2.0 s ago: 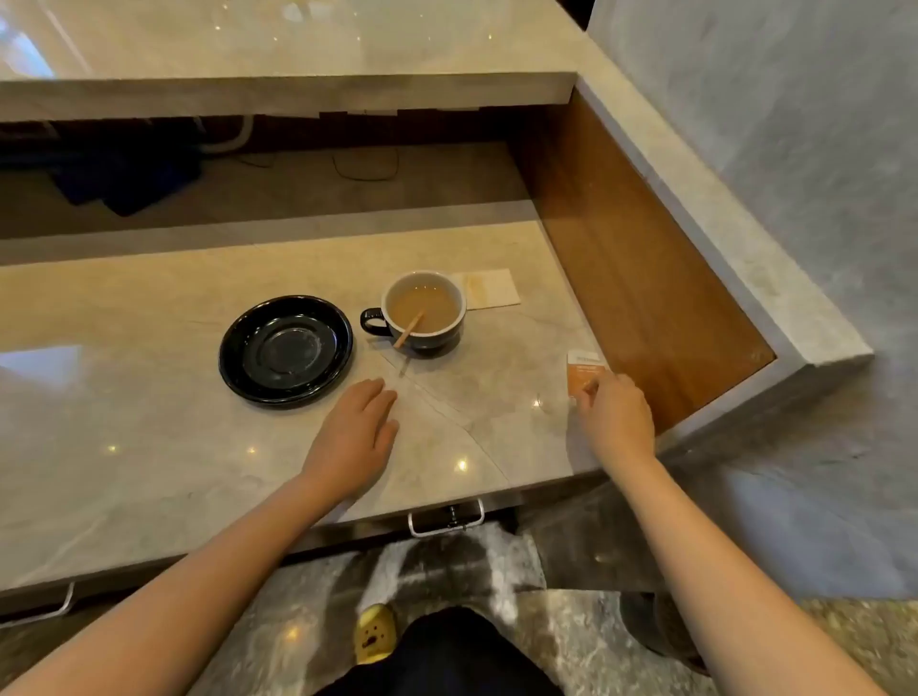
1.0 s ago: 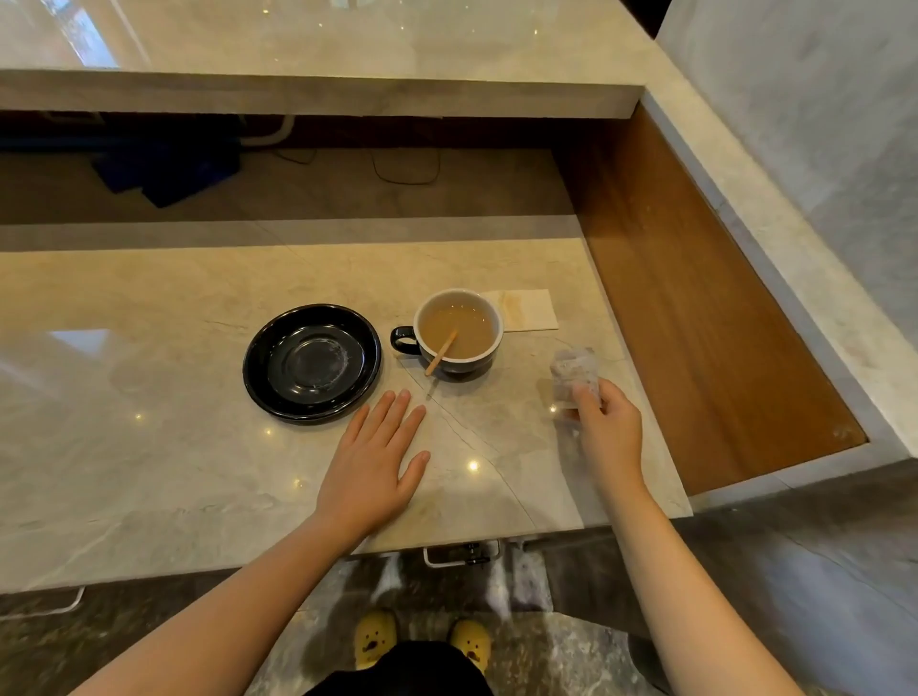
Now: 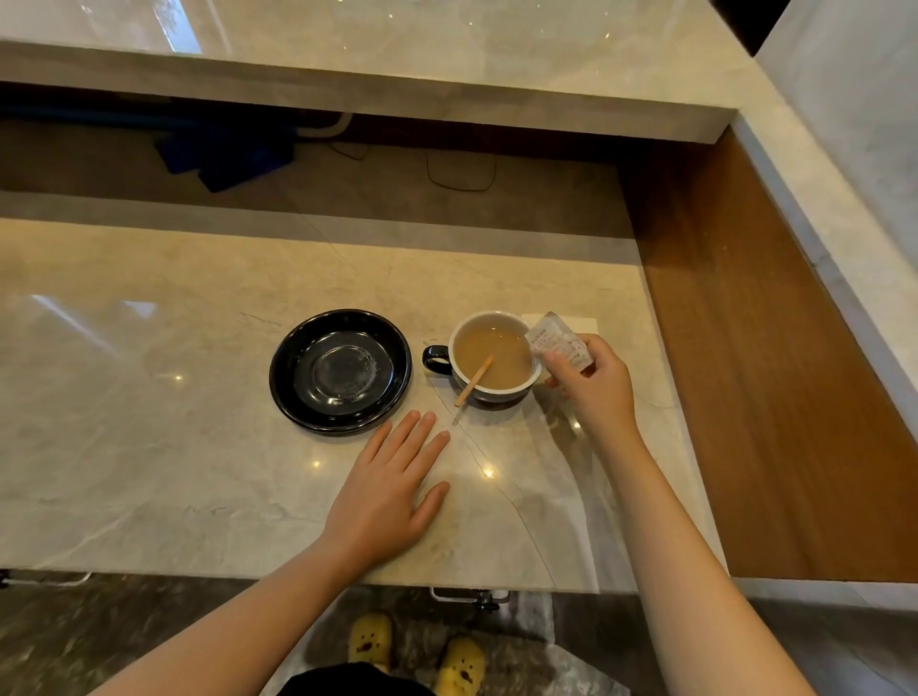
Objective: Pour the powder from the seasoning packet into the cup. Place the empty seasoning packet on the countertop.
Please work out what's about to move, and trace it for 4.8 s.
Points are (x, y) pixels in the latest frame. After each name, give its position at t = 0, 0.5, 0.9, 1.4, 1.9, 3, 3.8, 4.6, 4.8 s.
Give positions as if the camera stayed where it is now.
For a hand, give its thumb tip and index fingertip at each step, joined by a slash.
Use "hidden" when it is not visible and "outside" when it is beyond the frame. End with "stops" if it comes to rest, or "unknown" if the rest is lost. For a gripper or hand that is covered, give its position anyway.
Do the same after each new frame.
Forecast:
orange and white seasoning packet: (559, 343) (554, 345) (554, 346) (555, 347) (560, 355) (578, 383) (679, 473) (654, 470) (653, 468)
right hand: (547, 345)/(555, 339) (543, 346)/(546, 344) (542, 348)/(546, 346) (547, 350)/(547, 350) (551, 355)/(551, 358) (571, 371)/(581, 390) (659, 451)/(663, 423) (655, 441)/(651, 441) (648, 429)/(635, 429)

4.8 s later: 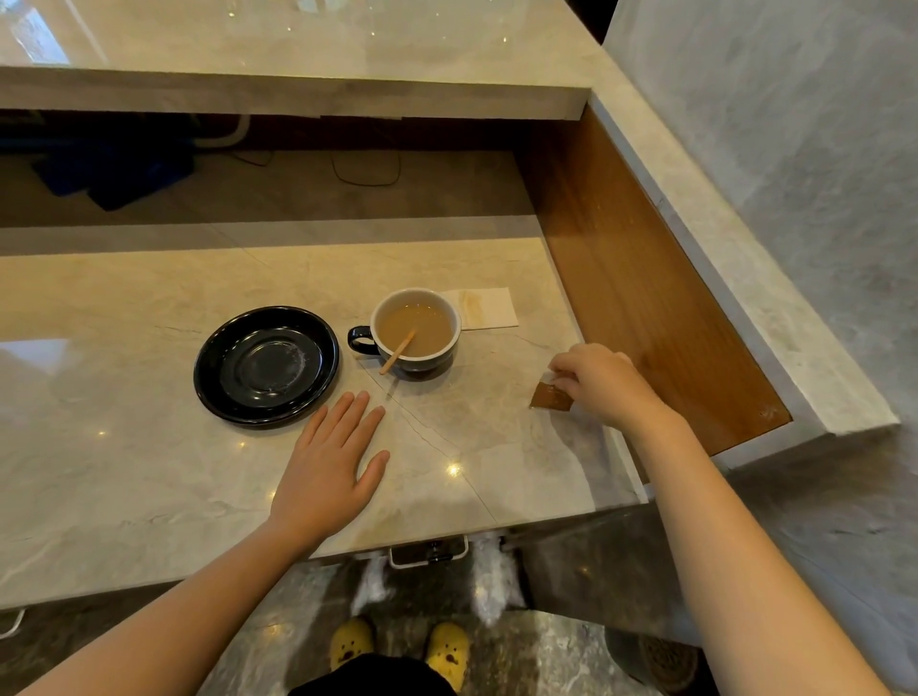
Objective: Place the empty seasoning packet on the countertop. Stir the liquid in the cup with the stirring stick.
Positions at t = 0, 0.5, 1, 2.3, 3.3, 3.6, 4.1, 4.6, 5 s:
orange and white seasoning packet: (554, 392) (536, 389) (526, 390) stops
wooden stirring stick: (399, 350) (399, 350) (399, 350) hidden (459, 317) (424, 328) (453, 314) (432, 308) (427, 332)
right hand: (557, 370)/(548, 374) (534, 373)/(522, 362) (537, 358)/(530, 342) (415, 328)/(411, 330) (477, 294)/(464, 303) (439, 301)/(430, 314) (470, 290)/(459, 298) (450, 283)/(438, 292) (447, 315)/(433, 323)

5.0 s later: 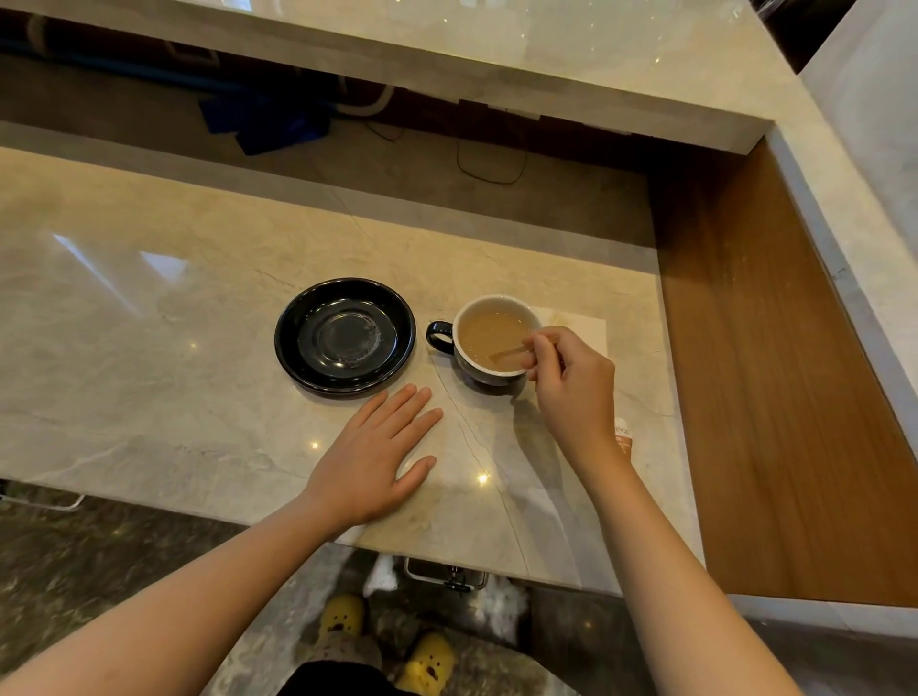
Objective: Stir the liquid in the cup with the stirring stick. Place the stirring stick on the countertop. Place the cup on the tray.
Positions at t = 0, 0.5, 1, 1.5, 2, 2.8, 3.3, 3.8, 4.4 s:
wooden stirring stick: (514, 352) (548, 333) (568, 324) (570, 317) (585, 339) (566, 366) stops
left hand: (432, 454)/(439, 404) (435, 456)/(441, 406) (435, 457)/(441, 406) (435, 458)/(441, 407) (435, 457)/(441, 408) (434, 456)/(441, 408) (435, 457)/(441, 406) (428, 363)/(432, 335) (452, 336)/(454, 332)
right hand: (540, 339)/(522, 343) (583, 318)/(567, 317) (603, 307)/(588, 304) (600, 307)/(586, 303) (592, 356)/(591, 335) (567, 396)/(570, 392) (544, 422)/(552, 411) (474, 458)/(516, 411) (471, 458)/(515, 410)

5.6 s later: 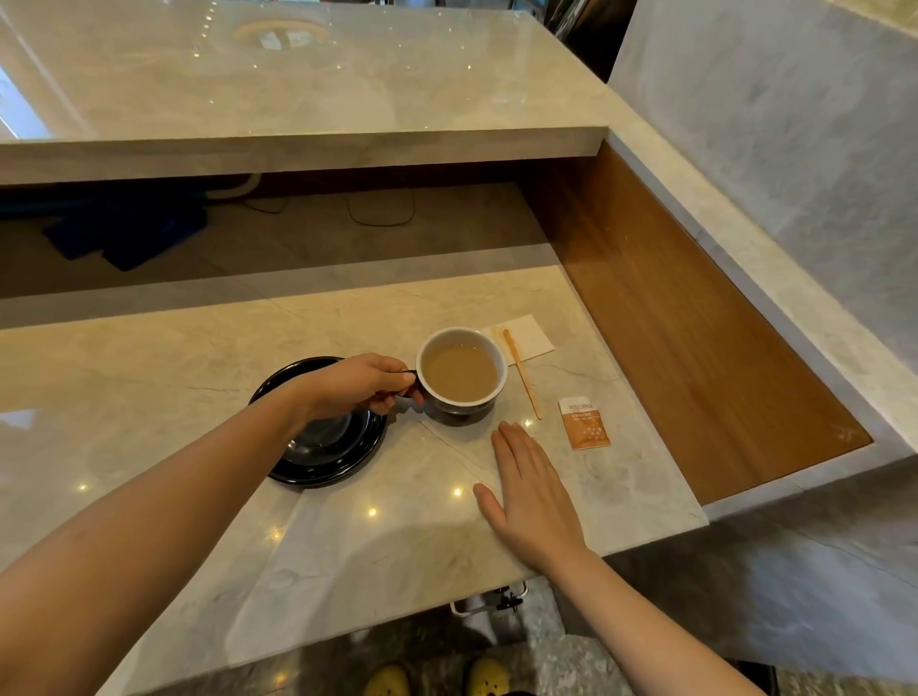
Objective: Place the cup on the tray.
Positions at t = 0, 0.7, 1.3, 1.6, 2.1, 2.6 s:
black cup with white interior: (460, 372) (343, 384) (321, 400) stops
left hand: (411, 379)/(419, 398) (287, 407)/(292, 427) (265, 421)/(267, 442) (262, 419)/(267, 441) (261, 418)/(267, 438) (254, 421)/(268, 425)
right hand: (476, 483)/(495, 426) (432, 444)/(428, 437) (382, 427)/(370, 447) stops

